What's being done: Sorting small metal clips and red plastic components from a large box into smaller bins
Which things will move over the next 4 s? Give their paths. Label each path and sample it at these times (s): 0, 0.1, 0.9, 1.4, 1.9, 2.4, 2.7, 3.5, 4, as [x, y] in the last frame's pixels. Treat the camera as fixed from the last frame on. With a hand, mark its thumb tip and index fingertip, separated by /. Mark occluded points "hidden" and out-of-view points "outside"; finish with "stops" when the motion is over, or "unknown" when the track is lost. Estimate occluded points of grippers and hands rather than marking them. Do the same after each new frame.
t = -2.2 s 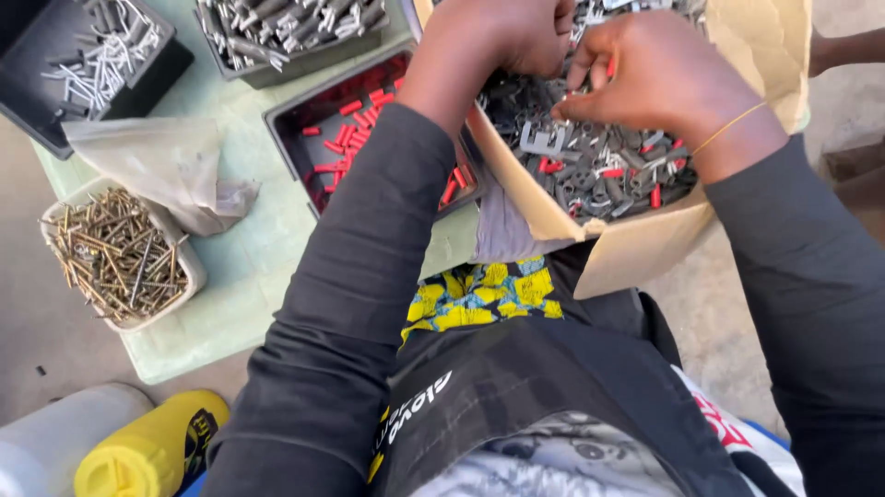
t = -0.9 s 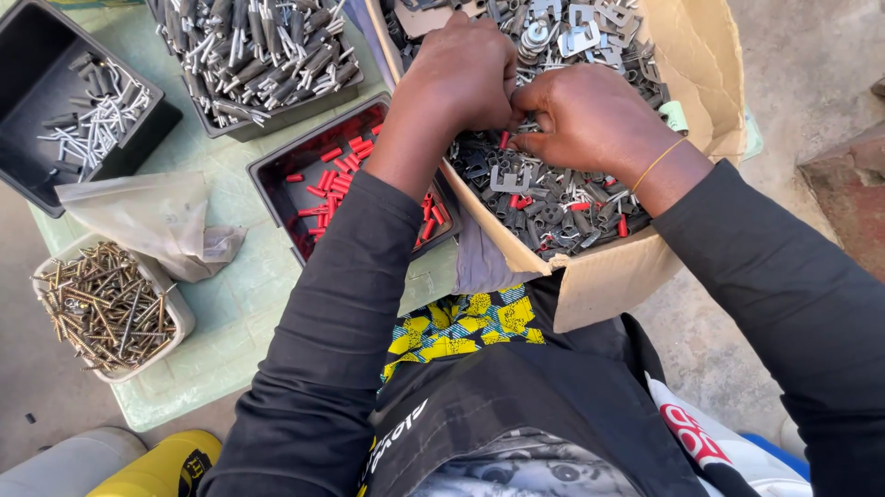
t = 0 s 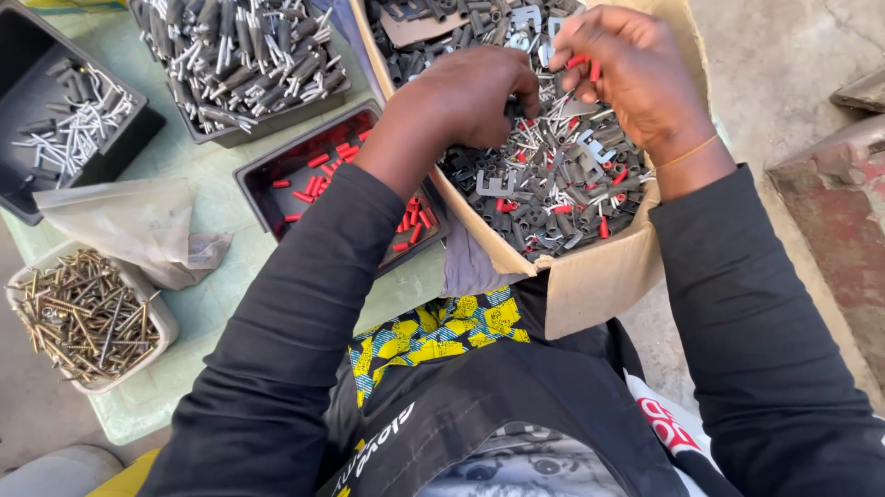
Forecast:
bunch of red plastic plugs: [584, 65] [581, 78] [557, 113] [560, 113] [546, 122] [563, 85] [574, 81] [570, 73] [556, 41]
thin silver nail: hidden hidden hidden [541, 136] [524, 127] hidden hidden hidden hidden
red plug with metal pin: hidden hidden hidden hidden [515, 145] [523, 100] [521, 91] [542, 50] hidden
left hand: [500, 121]/[532, 119] [493, 111]/[511, 125] [499, 137]/[514, 127] [509, 122]/[512, 126] [499, 106]/[510, 107] [528, 116]/[506, 105] [520, 95]/[510, 95] [541, 58]/[534, 57] outside
right hand: [567, 28]/[559, 43] [534, 86]/[537, 92] [544, 123]/[531, 133] [543, 129]/[531, 134] [518, 161]/[524, 148] [520, 110]/[523, 97] [530, 93]/[533, 88] [564, 31]/[546, 49] outside/[540, 9]

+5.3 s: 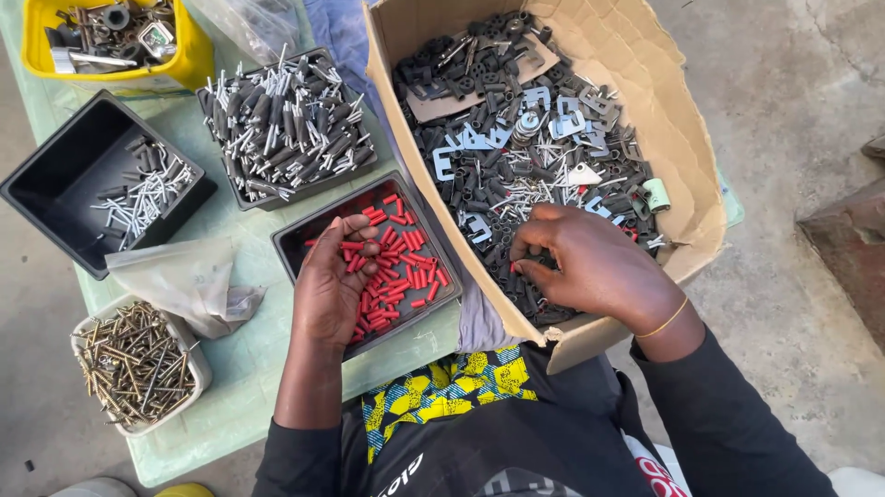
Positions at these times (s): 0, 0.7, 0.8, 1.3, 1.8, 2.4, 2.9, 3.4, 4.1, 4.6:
thin silver nail: hidden hidden hidden hidden hidden hidden [603, 154] [567, 153] [573, 174] hidden
left hand: [339, 224]/[365, 220] [365, 222]/[382, 212] [367, 223]/[382, 214] [399, 210]/[398, 188] [550, 113]/[556, 103] [523, 138]/[525, 130] [521, 144]/[523, 134] [525, 153]/[529, 139] [526, 159]/[532, 142] [511, 153]/[522, 136]
right hand: [522, 267]/[519, 264] [531, 235]/[529, 232] [531, 235]/[529, 234] [609, 176]/[593, 152] [625, 187]/[623, 189] [611, 181]/[614, 185] [641, 167]/[632, 170] [592, 160]/[585, 160] [597, 172]/[587, 172] [579, 174]/[575, 170]

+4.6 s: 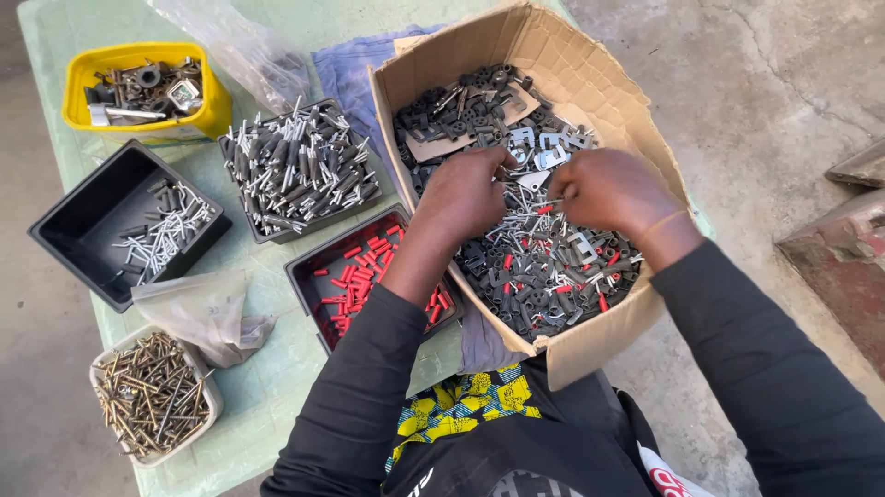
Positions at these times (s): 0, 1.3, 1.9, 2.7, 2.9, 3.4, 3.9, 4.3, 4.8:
bunch of red plastic plugs: hidden [570, 160] [550, 192] [576, 194] hidden hidden hidden [578, 185] [493, 180]
left hand: [502, 185]/[512, 170] [502, 160]/[512, 134] [493, 157]/[503, 139] [514, 269]/[512, 255] [515, 242]/[509, 234] [504, 196]/[511, 195] [513, 195]/[515, 195] [528, 161]/[532, 172] [515, 127]/[529, 177]
right hand: [564, 201]/[560, 199] [578, 172]/[564, 162] [523, 204]/[512, 197] [564, 164]/[549, 171] [525, 268]/[523, 262] [514, 314]/[515, 283] [506, 299]/[514, 288] [576, 170]/[559, 160] [550, 152]/[531, 119]

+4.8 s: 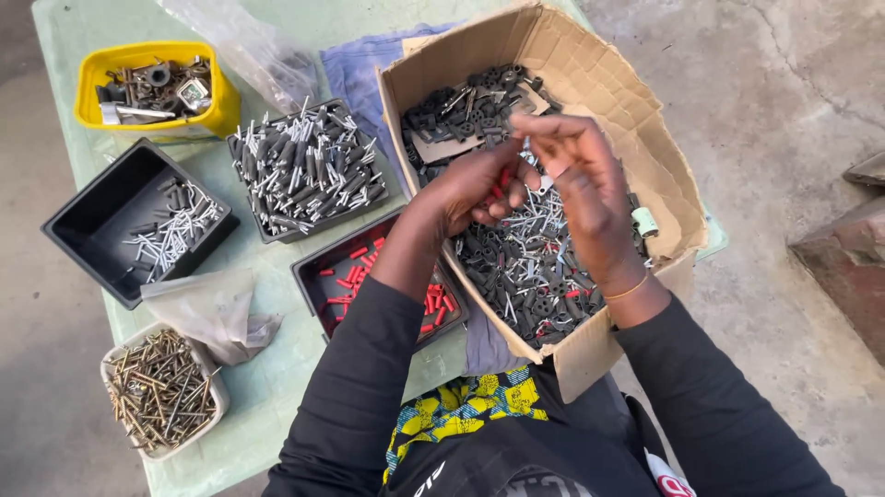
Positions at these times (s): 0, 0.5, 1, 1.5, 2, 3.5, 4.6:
left hand: [522, 133]/[535, 183] [518, 128]/[524, 166] [518, 127]/[526, 161] [517, 139]/[523, 166] [519, 140]/[525, 170] [536, 191]/[537, 192] [234, 285]/[240, 258]
right hand: [556, 162]/[537, 127] [559, 261]/[548, 225] [534, 336]/[526, 241] [552, 284]/[544, 259] [545, 310]/[548, 289] [560, 192]/[564, 181] [296, 157]/[242, 157]

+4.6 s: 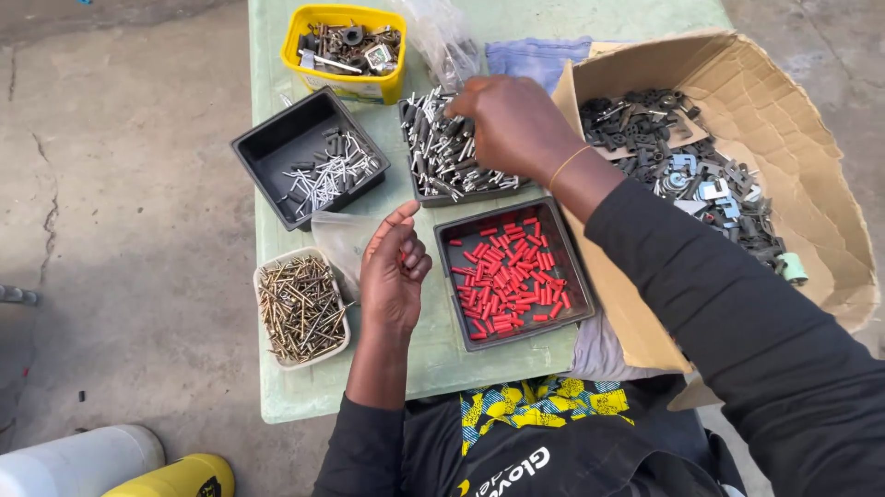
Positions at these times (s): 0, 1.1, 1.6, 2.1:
left hand: [411, 225]/[416, 204] [676, 277]/[682, 271] [662, 273]/[663, 278] [675, 285]/[666, 278]
right hand: [498, 124]/[445, 114] [722, 304]/[733, 296] [690, 303]/[694, 293] [703, 313]/[719, 304]

